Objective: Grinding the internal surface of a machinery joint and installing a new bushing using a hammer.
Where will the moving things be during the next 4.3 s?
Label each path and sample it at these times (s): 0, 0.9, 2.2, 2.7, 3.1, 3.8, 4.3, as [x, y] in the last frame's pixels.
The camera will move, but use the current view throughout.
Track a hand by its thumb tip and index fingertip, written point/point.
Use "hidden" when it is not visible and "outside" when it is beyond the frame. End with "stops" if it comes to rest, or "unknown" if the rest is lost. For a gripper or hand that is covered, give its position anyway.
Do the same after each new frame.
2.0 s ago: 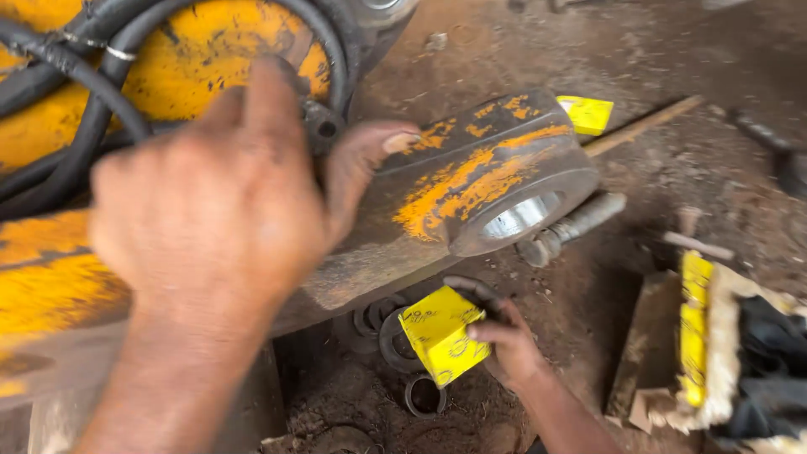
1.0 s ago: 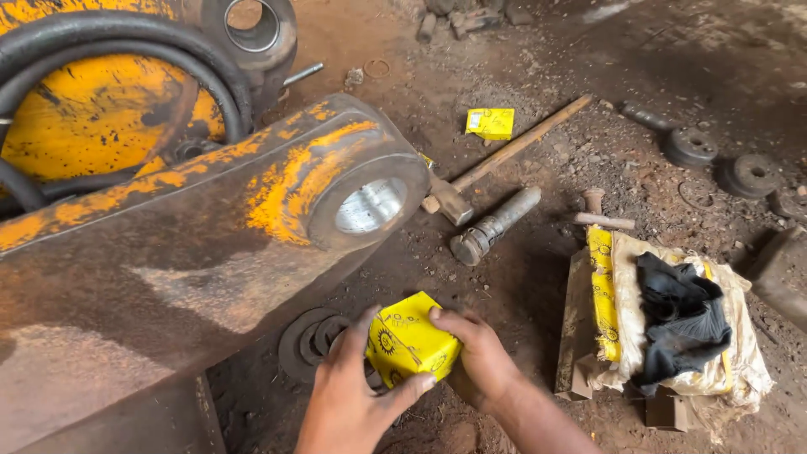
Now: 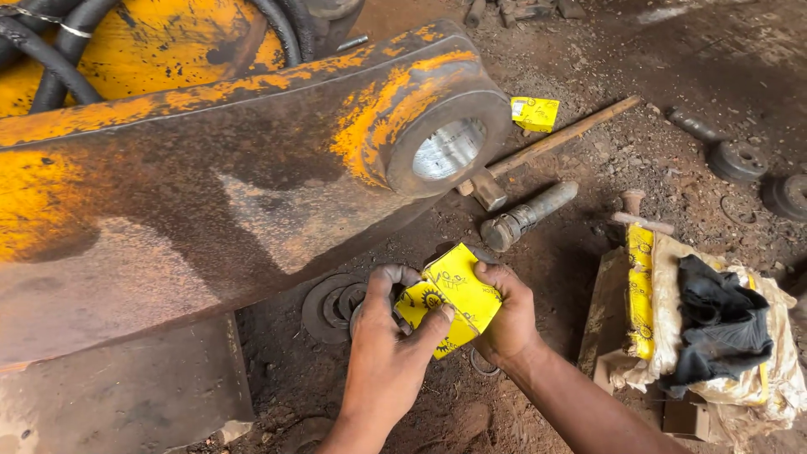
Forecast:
small yellow cardboard box: [449, 300] [442, 301] [466, 308] [471, 288] [448, 277] [432, 292] [393, 316]
left hand: [444, 311]/[418, 286] [419, 291]/[409, 284] [436, 310]/[421, 321] [419, 331]/[429, 294] [440, 322]/[431, 310] [428, 337]/[365, 263] [320, 281]/[407, 288]
right hand: [484, 268]/[448, 264] [473, 278]/[441, 259] [488, 263]/[444, 267] [506, 253]/[472, 245] [496, 250]/[468, 242] [467, 269]/[449, 273] [383, 339]/[405, 249]

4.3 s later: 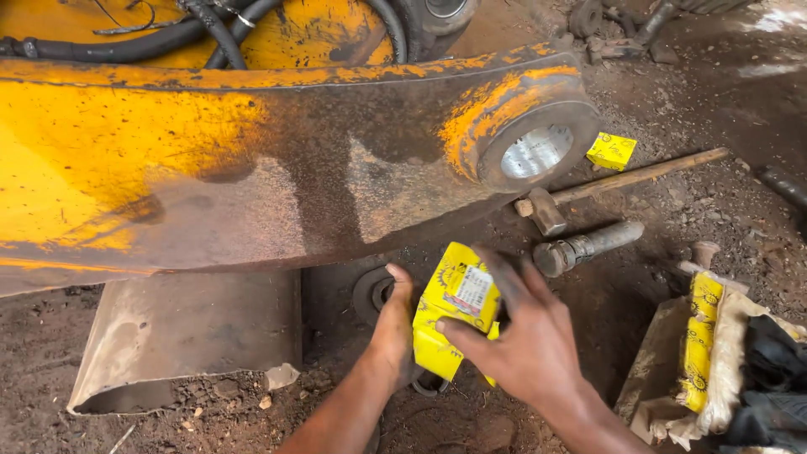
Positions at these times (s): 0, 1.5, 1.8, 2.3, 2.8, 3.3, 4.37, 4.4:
small yellow cardboard box: [456, 309] hidden hidden hidden hidden hidden [503, 211] [503, 211]
shiny steel bushing: hidden [497, 297] [487, 295] [485, 292] [498, 298] [499, 300] [498, 338] [500, 332]
yellow and clear plastic wrapper: hidden [498, 296] [485, 294] [483, 291] [495, 297] [474, 281] [474, 312] [476, 306]
left hand: [392, 266]/[467, 289] [459, 303]/[467, 269] [436, 259]/[429, 257] [453, 272]/[440, 262] [477, 307]/[463, 305] [446, 274]/[433, 264] [420, 296]/[433, 277] [416, 291]/[426, 271]
right hand: [450, 324]/[484, 247] [507, 284]/[485, 280] [515, 282]/[482, 282] [513, 290]/[471, 281] [504, 292]/[480, 288] [500, 319]/[479, 270] [532, 312]/[482, 299] [533, 291]/[481, 299]

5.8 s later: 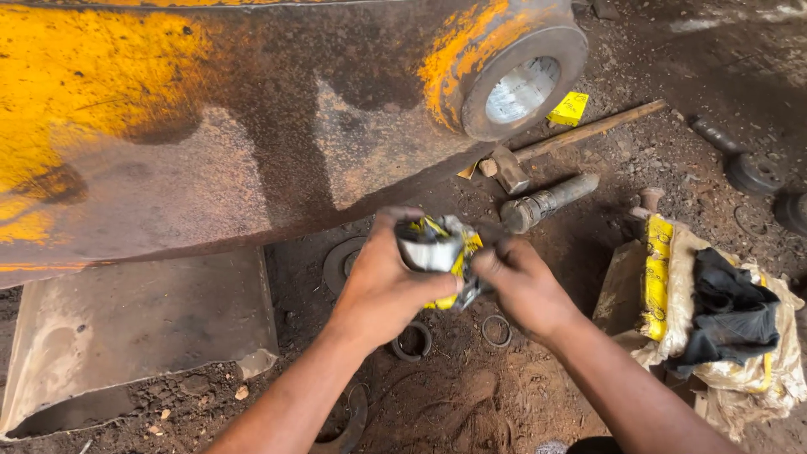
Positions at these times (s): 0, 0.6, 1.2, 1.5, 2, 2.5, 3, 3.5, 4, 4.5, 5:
shiny steel bushing: [429, 247] [444, 245] [446, 276] [444, 275] [477, 225] [518, 175] [518, 100] [524, 88] [542, 94] [540, 89] [501, 120]
yellow and clear plastic wrapper: [456, 262] [484, 235] [425, 278] [392, 303] hidden hidden hidden [396, 281] stops
left hand: [458, 281]/[420, 220] [467, 273]/[433, 254] [434, 229]/[422, 209] [428, 222]/[422, 219] [466, 250]/[441, 192] [524, 216]/[473, 120] [498, 179]/[547, 108] [505, 169]/[525, 73] [527, 168]/[542, 60] [528, 144]/[540, 46] [498, 192]/[489, 73]
right hand: [474, 255]/[464, 234] [498, 219]/[490, 219] [513, 284]/[462, 211] [465, 317]/[454, 224] [482, 276]/[508, 205] [561, 200]/[503, 186] [561, 117]/[499, 135] [554, 112]/[485, 118] [607, 124]/[508, 144] [596, 99]/[519, 104] [567, 132]/[493, 136]

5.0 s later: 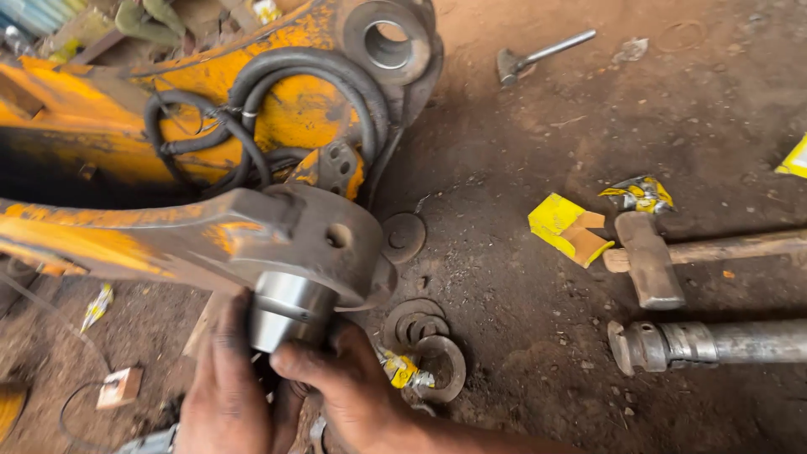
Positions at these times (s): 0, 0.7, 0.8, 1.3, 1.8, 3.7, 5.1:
shiny steel bushing: [290, 313] [288, 305] [287, 304] [286, 313] [285, 325] [373, 324] [367, 306]
left hand: [303, 368]/[227, 293] [298, 364]/[232, 281] [298, 368]/[231, 285] [296, 376]/[227, 288] [298, 379]/[228, 293] [404, 371]/[420, 374] [402, 353]/[381, 304]
right hand: [283, 359]/[269, 328] [280, 342]/[284, 319] [274, 338]/[269, 324] [274, 347]/[266, 338] [317, 360]/[282, 332] outside outside

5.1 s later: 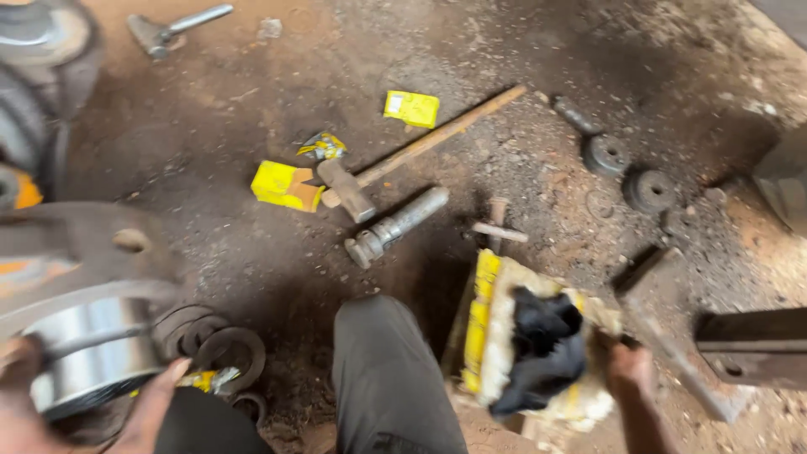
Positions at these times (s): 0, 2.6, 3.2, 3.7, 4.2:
shiny steel bushing: [91, 353] hidden hidden outside [39, 357]
steel-handled hammer: [173, 29] [174, 29] [207, 197] [235, 241] [293, 332]
right hand: [607, 343]/[609, 348] [156, 81]/[170, 79] [260, 214]/[240, 207] [233, 233]/[231, 233] [295, 269]/[296, 269]

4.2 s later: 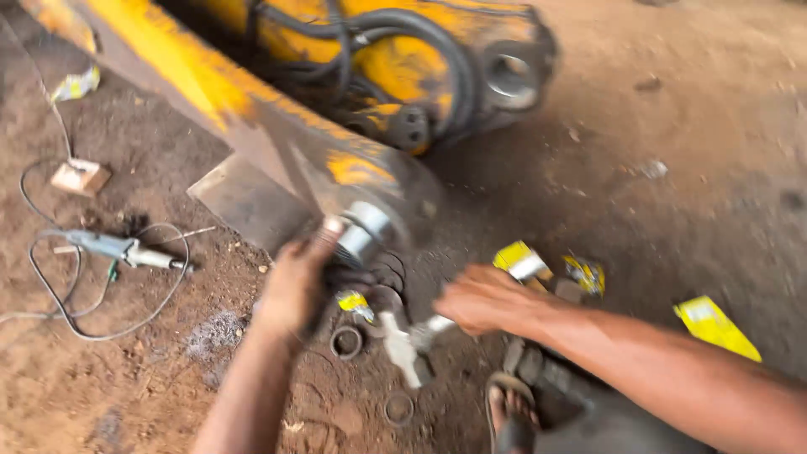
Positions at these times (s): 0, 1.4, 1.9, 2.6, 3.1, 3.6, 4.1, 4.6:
shiny steel bushing: [359, 233] [357, 212] [361, 212] [352, 207] [348, 224] stops
steel-handled hammer: [422, 337] [343, 311] [351, 309] [350, 359] [358, 322] [359, 398] [333, 364] [302, 427]
left hand: [333, 226]/[338, 247] [310, 202]/[325, 220] [317, 208]/[333, 225] [323, 204]/[328, 209] [323, 215]/[317, 225] [168, 360]/[147, 331] [369, 370]/[375, 348] [384, 367]/[386, 353]
right hand: [467, 309]/[467, 310] [357, 378]/[375, 355] [365, 357]/[374, 334] [362, 397]/[365, 359] [393, 366]/[398, 316] [393, 443]/[397, 399] [380, 402]/[370, 363] [413, 407]/[411, 382]

